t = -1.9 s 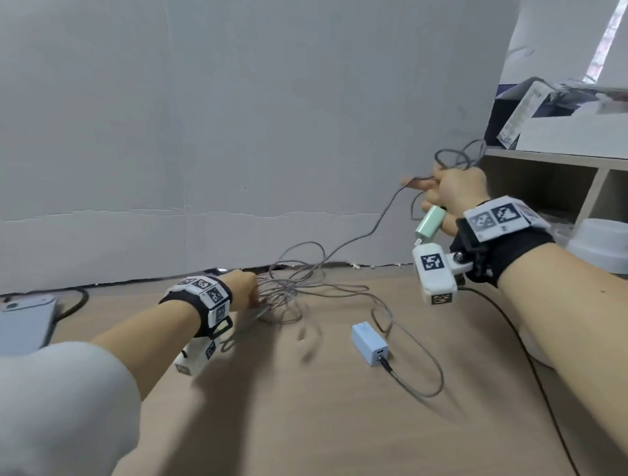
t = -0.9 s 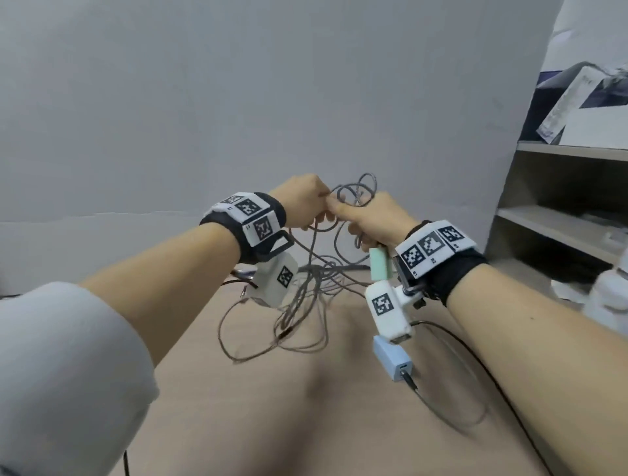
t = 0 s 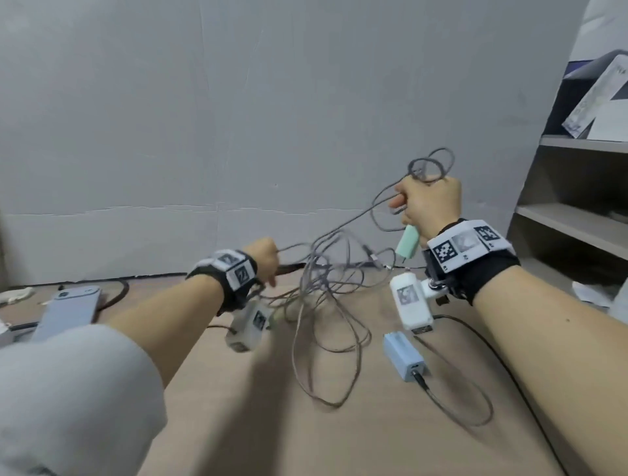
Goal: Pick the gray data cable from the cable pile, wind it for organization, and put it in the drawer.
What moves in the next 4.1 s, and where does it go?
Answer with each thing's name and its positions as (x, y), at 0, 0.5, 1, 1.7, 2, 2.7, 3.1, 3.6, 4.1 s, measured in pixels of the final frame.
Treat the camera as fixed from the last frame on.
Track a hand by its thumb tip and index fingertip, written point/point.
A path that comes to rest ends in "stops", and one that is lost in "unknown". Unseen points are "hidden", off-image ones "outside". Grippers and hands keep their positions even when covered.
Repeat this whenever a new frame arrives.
gray cable with green charger: (388, 201) (403, 178) (376, 193) (314, 221) (331, 226) (410, 181) (318, 224) (345, 187) (342, 212)
gray cable with blue charger: (339, 314) (276, 323) (283, 319) (290, 324) (306, 315) (276, 315) (298, 299) (296, 303) (287, 299)
left hand: (274, 263)/(274, 272) (235, 260)/(248, 232) (272, 235)/(262, 250) (305, 185)/(311, 204) (316, 250)/(315, 257) (249, 283)/(237, 290) (299, 213)/(274, 225) (274, 255)/(268, 266) (264, 222)/(249, 239)
right hand: (402, 188)/(395, 194) (430, 168)/(421, 170) (379, 181)/(381, 186) (295, 228)/(303, 236) (311, 220)/(314, 223) (446, 165)/(442, 159) (302, 227)/(323, 229) (354, 162)/(349, 179) (331, 204)/(345, 194)

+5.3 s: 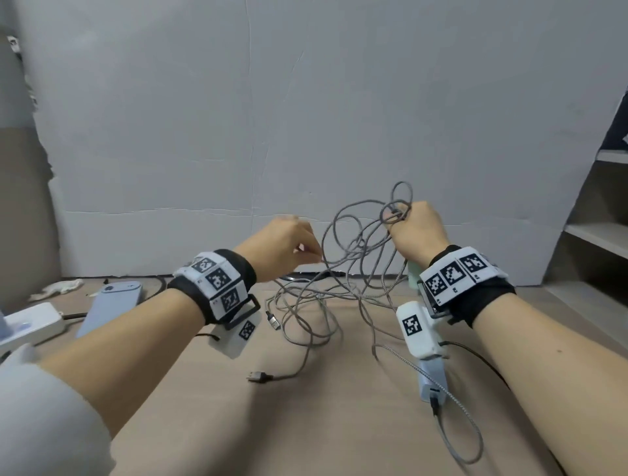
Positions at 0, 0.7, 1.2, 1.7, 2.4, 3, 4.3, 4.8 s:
gray cable with green charger: (375, 236) (385, 226) (409, 238) (402, 239) (438, 282) (432, 283) (506, 289) (451, 274)
gray cable with blue charger: (329, 304) (329, 294) (333, 291) (332, 296) (347, 304) (293, 305) (394, 278) (381, 320)
left hand: (320, 258)/(322, 260) (285, 236)/(297, 239) (256, 175)/(267, 194) (270, 234)/(272, 214) (355, 164)/(357, 179) (273, 169)/(279, 184) (401, 201)/(400, 211) (446, 239)/(435, 241)
right hand: (392, 223)/(391, 230) (389, 196)/(393, 206) (426, 225)/(426, 230) (418, 220)/(417, 223) (424, 269)/(445, 274) (431, 260)/(435, 262) (512, 270)/(513, 268) (430, 236)/(444, 253)

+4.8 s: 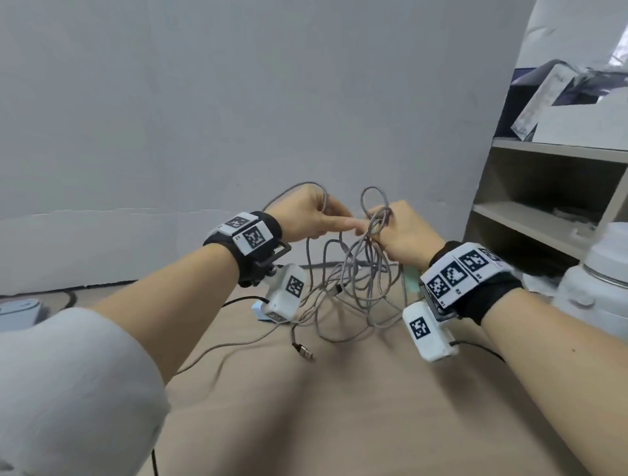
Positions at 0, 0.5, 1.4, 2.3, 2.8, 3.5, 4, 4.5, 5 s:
gray cable with green charger: (371, 257) (392, 252) (396, 272) (387, 298) (366, 311) (334, 316) (328, 320) (290, 306) (290, 291)
gray cable with blue charger: (299, 309) (325, 293) (232, 300) (150, 293) stops
left hand: (362, 223)/(354, 226) (365, 252)/(363, 251) (184, 257)/(174, 244) (366, 266)/(367, 246) (276, 248)/(272, 258) (286, 222)/(306, 214) (286, 273)/(297, 237) (267, 232)/(267, 233) (245, 212)/(260, 220)
right hand: (350, 222)/(364, 238) (383, 207)/(382, 224) (395, 245)/(405, 250) (424, 250)/(443, 236) (353, 240)/(359, 246) (318, 271)/(328, 283) (302, 291)/(298, 305) (294, 266)/(277, 253) (284, 245)/(290, 257)

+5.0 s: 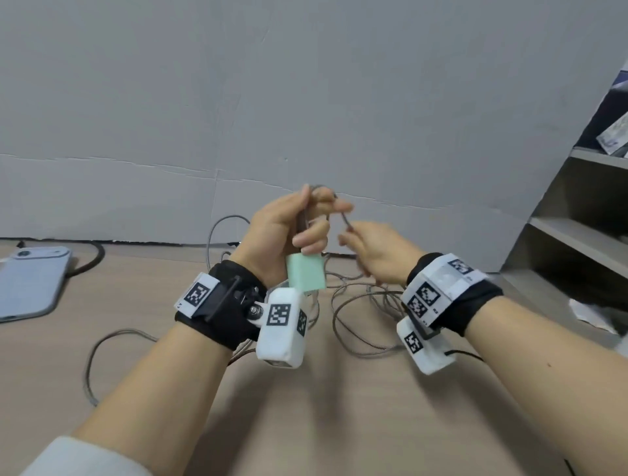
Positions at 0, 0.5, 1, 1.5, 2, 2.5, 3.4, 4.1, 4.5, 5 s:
gray cable with green charger: (345, 285) (349, 301) (342, 279) (371, 288) (325, 251) (365, 289) (329, 274) (316, 244) (335, 271) (341, 244)
left hand: (313, 190)/(330, 202) (339, 251)/(352, 252) (321, 187)/(351, 195) (349, 240)/(354, 264) (320, 205)/(338, 207) (356, 253)/(346, 274) (336, 215)/(356, 238) (295, 200)/(313, 207) (356, 235)/(351, 282) (328, 207)/(336, 236)
right hand: (339, 232)/(343, 245) (338, 265)/(335, 275) (337, 246)/(339, 255) (358, 234)/(362, 235) (339, 306)/(330, 288) (373, 261)/(363, 263) (343, 285)/(325, 278) (340, 303)/(342, 282) (348, 285)/(345, 286) (393, 218)/(404, 233)

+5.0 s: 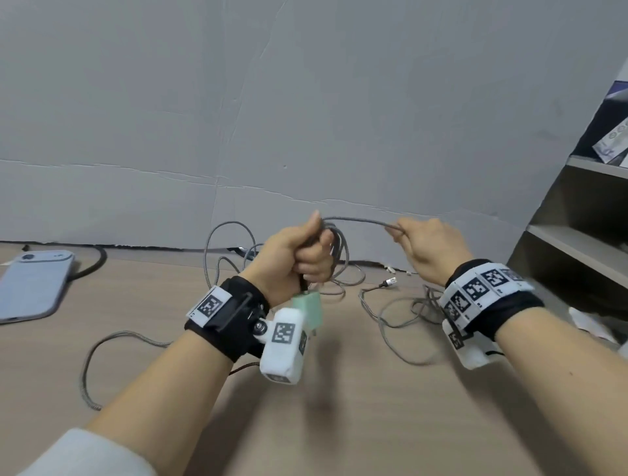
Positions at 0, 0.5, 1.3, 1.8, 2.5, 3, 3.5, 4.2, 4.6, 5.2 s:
gray cable with green charger: (336, 250) (315, 264) (306, 250) (311, 246) (334, 243) (321, 265) (303, 245) (330, 247) (304, 247) (327, 231)
left hand: (323, 214)/(330, 242) (324, 211)/(341, 251) (304, 226)/(308, 242) (314, 221)/(327, 234) (322, 212)/(333, 234) (338, 228)/(348, 255) (304, 237)/(297, 260) (320, 205)/(332, 248) (296, 201)/(314, 217) (311, 191)/(342, 230)
right hand: (387, 225)/(399, 240) (334, 280)/(329, 282) (375, 209)/(390, 227) (324, 298)/(324, 287) (338, 264)/(341, 273) (332, 280)/(339, 282) (373, 271)/(361, 271) (357, 230)/(362, 243) (312, 269)/(336, 292) (347, 255)/(346, 267)

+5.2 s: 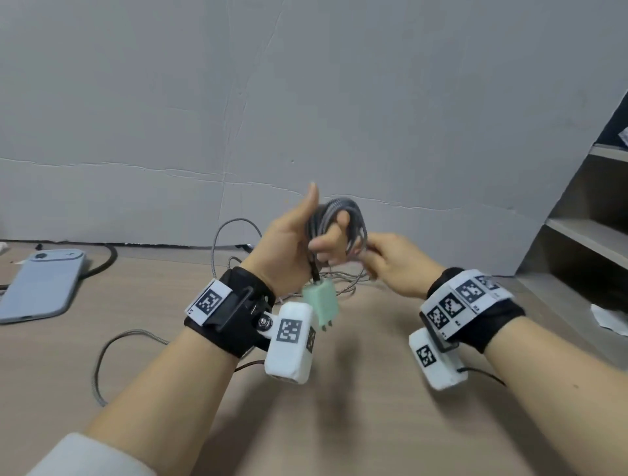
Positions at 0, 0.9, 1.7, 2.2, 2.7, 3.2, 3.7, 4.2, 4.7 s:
gray cable with green charger: (336, 228) (337, 254) (362, 281) (323, 245) (362, 284) (359, 282) (340, 278) (343, 261) (342, 272)
left hand: (319, 186)/(351, 227) (342, 222)/(344, 260) (374, 252)/(367, 289) (303, 201)/(332, 222) (378, 259)/(365, 298) (352, 223)/(365, 276) (346, 232)/(353, 253) (329, 240)/(332, 253) (345, 249)/(362, 238)
right hand: (356, 251)/(355, 264) (376, 217)/(374, 221) (365, 251)/(359, 250) (338, 333)/(334, 312) (368, 237)/(370, 241) (374, 240)/(366, 274) (352, 236)/(344, 249) (364, 249)/(347, 253) (358, 265)/(350, 270)

